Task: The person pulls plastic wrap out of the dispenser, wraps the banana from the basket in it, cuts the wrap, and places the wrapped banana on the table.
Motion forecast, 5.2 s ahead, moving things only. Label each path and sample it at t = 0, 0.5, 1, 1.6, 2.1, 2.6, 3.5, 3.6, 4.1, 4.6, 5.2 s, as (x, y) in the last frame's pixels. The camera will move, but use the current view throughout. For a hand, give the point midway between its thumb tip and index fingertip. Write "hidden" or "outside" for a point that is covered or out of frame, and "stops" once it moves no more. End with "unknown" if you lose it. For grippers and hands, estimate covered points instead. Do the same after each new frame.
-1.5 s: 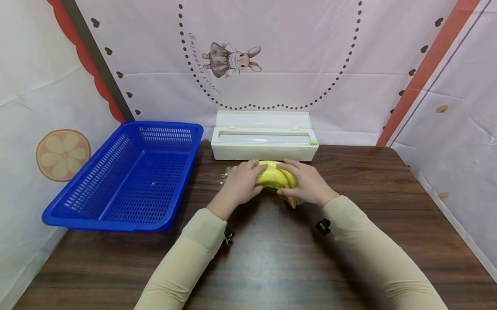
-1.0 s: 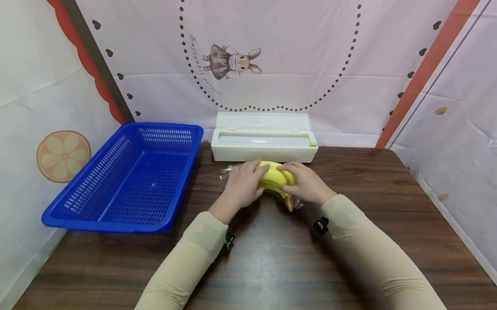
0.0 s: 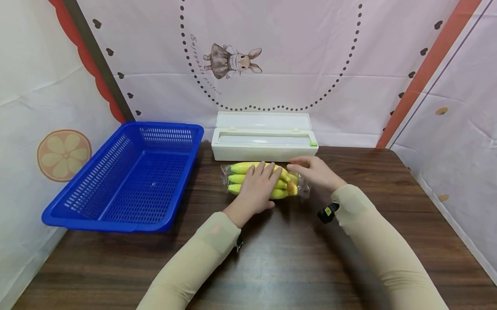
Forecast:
left hand: (275, 187) (271, 176) (268, 173) stops
right hand: (286, 164) (311, 159) (296, 171) (290, 165) (288, 163) (290, 157) (288, 164) (288, 163) (288, 160) (288, 159) (282, 159)

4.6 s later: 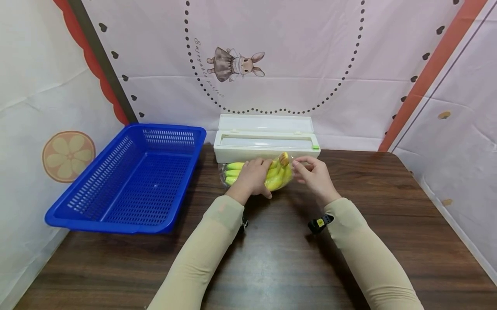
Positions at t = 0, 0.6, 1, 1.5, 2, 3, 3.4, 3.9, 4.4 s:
left hand: (269, 178) (268, 178) (268, 177) (258, 175) (250, 173) (246, 186) (249, 193) (250, 202) (259, 206)
right hand: (290, 162) (284, 162) (285, 164) (286, 164) (288, 168) (279, 178) (276, 191) (267, 208) (265, 208)

